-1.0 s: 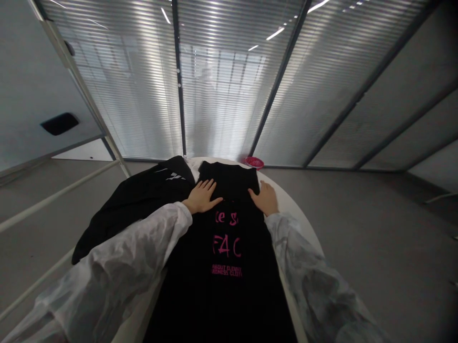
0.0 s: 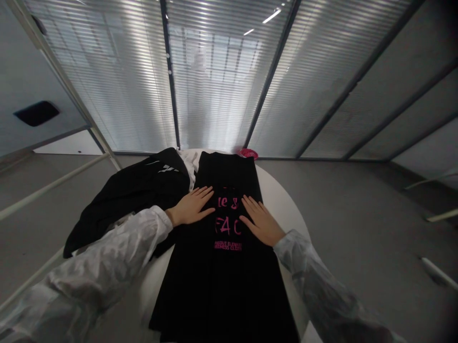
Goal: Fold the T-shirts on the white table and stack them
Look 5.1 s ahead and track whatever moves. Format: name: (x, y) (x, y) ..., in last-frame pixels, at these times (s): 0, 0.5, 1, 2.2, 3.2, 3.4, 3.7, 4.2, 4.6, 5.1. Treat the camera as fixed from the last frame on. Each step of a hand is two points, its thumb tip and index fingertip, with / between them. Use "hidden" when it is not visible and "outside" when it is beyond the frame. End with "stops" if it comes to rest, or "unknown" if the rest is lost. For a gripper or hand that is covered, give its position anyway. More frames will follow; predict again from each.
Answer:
black T-shirt with pink lettering: (226, 231) (226, 231) (227, 249) (226, 209) (229, 237) (231, 249) (230, 242) (230, 218) stops
left hand: (214, 211)/(217, 194) (172, 300)/(199, 267) (175, 296)/(185, 300) (202, 190)/(199, 188) (186, 239)/(200, 227) (185, 254)/(200, 240) (196, 209)/(197, 205) (211, 177)/(205, 177) (206, 177)/(199, 169) (217, 242)/(227, 217)
right hand: (241, 219)/(239, 199) (269, 303)/(255, 268) (270, 314)/(262, 314) (258, 199)/(256, 199) (274, 250)/(269, 242) (280, 260)/(274, 250) (282, 230)/(278, 226) (257, 184)/(258, 185) (259, 184)/(265, 179) (265, 206)/(268, 197)

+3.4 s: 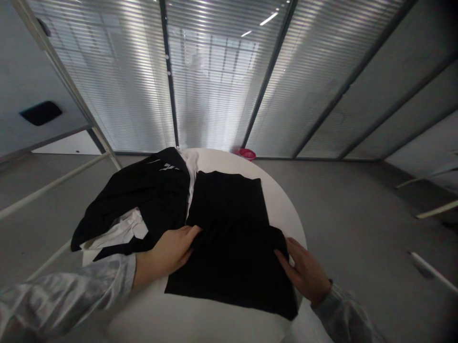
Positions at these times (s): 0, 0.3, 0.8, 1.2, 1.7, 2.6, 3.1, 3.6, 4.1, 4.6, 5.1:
black T-shirt with pink lettering: (230, 240) (229, 234) (229, 214) (229, 213) (231, 212) (226, 212) stops
left hand: (187, 247)/(201, 234) (198, 204)/(198, 201) (211, 175)/(205, 176) (206, 176)/(199, 168) (217, 235)/(226, 213) (217, 198)/(210, 182) (222, 199)/(216, 182) (219, 180)/(211, 167) (217, 211)/(216, 191) (215, 213)/(212, 193) (214, 212)/(212, 193)
right hand: (276, 250)/(270, 242) (277, 223)/(273, 220) (255, 181)/(255, 183) (256, 182)/(262, 177) (262, 202)/(265, 194) (240, 188)/(249, 177) (243, 187)/(253, 179) (244, 189)/(255, 180) (242, 195)/(248, 183) (236, 202)/(243, 189) (243, 202)/(252, 190)

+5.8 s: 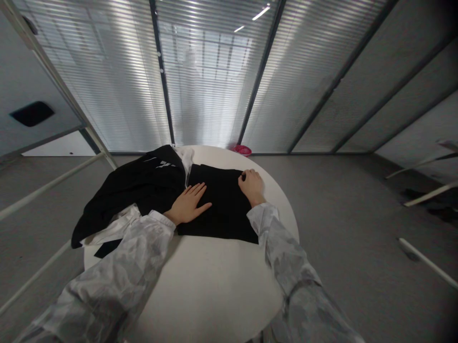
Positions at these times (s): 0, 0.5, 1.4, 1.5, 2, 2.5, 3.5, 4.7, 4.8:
black T-shirt with pink lettering: (221, 203) (223, 203) (223, 203) (223, 203) (223, 203) (223, 203) (228, 195) (237, 193) (238, 200)
left hand: (211, 204)/(208, 187) (211, 204)/(209, 186) (210, 203)/(205, 186) (210, 202)/(207, 185) (212, 208)/(214, 189) (219, 191)/(214, 175) (212, 165)/(209, 162) (234, 192)/(234, 181) (230, 192)/(228, 179)
right hand: (242, 177)/(243, 176) (251, 179)/(244, 175) (243, 203)/(251, 189) (245, 195)/(255, 184) (235, 180)/(243, 171) (241, 178)/(249, 171) unknown

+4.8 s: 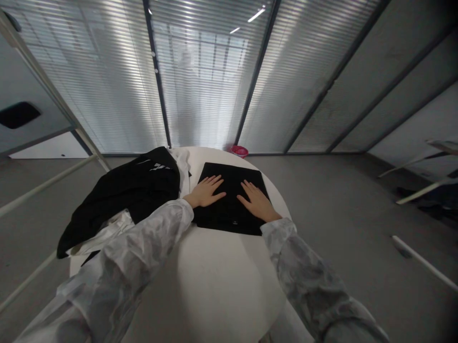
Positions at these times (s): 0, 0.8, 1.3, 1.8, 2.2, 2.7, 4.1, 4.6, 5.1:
black T-shirt with pink lettering: (230, 198) (230, 198) (230, 198) (230, 198) (230, 198) (229, 205) (236, 181) stops
left hand: (226, 194)/(224, 180) (215, 241)/(226, 212) (211, 242)/(226, 213) (212, 240)/(225, 212) (220, 209)/(226, 194) (218, 180)/(213, 168) (233, 202)/(231, 185) (227, 206)/(226, 190) (210, 213)/(210, 200)
right hand: (238, 196)/(239, 182) (248, 238)/(252, 207) (258, 232)/(256, 207) (243, 184)/(247, 174) (253, 177)/(259, 170) (248, 186)/(254, 177) (256, 197)/(250, 182) (258, 198)/(251, 183) (219, 194)/(222, 179)

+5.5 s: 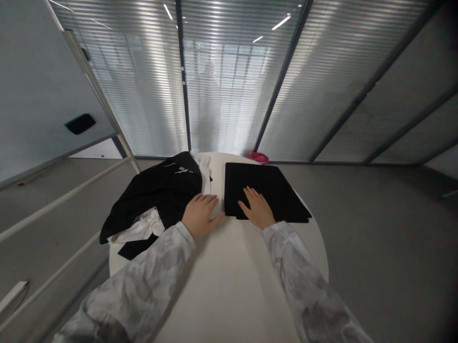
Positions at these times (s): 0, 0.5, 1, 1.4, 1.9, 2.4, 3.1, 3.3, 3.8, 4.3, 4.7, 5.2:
black T-shirt with white logo: (157, 192) (154, 194) (158, 195) (166, 203) (178, 198) (208, 200) (211, 201) (211, 203) (212, 204) (212, 202) (214, 200) (214, 193)
left hand: (223, 212)/(220, 199) (187, 191)/(184, 193) (195, 188)/(195, 188) (219, 207)/(220, 205) (214, 206)/(208, 203) (204, 204)/(198, 192) (201, 198)/(201, 197) (200, 201)/(196, 199) (200, 206)/(199, 205) (194, 193)/(194, 192) (208, 234)/(213, 215) (199, 192)/(197, 198)
right hand: (240, 201)/(243, 188) (240, 202)/(242, 189) (240, 199)/(240, 187) (232, 207)/(224, 196) (249, 196)/(242, 194) (276, 190)/(274, 184) (277, 192)/(275, 186) (283, 192)/(282, 185) (249, 204)/(248, 196) (259, 195)/(255, 194) (268, 191)/(264, 188) (266, 191)/(263, 188)

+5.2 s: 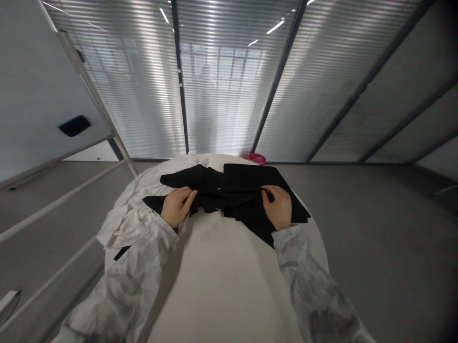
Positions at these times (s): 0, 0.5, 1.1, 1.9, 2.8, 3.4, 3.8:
black T-shirt with white logo: (212, 194) (211, 194) (215, 198) (234, 216) (237, 212) (236, 206) (234, 210)
left hand: (197, 194)/(195, 200) (198, 192)/(195, 199) (208, 216)/(207, 210) (228, 207)/(237, 185) (243, 175)/(244, 179) (232, 175)/(225, 168) (234, 181)/(233, 176)
right hand: (264, 192)/(261, 189) (244, 201)/(239, 197) (248, 199)/(244, 194) (255, 205)/(247, 204) (248, 197)/(251, 188) (258, 181)/(256, 174) (244, 196)/(242, 188)

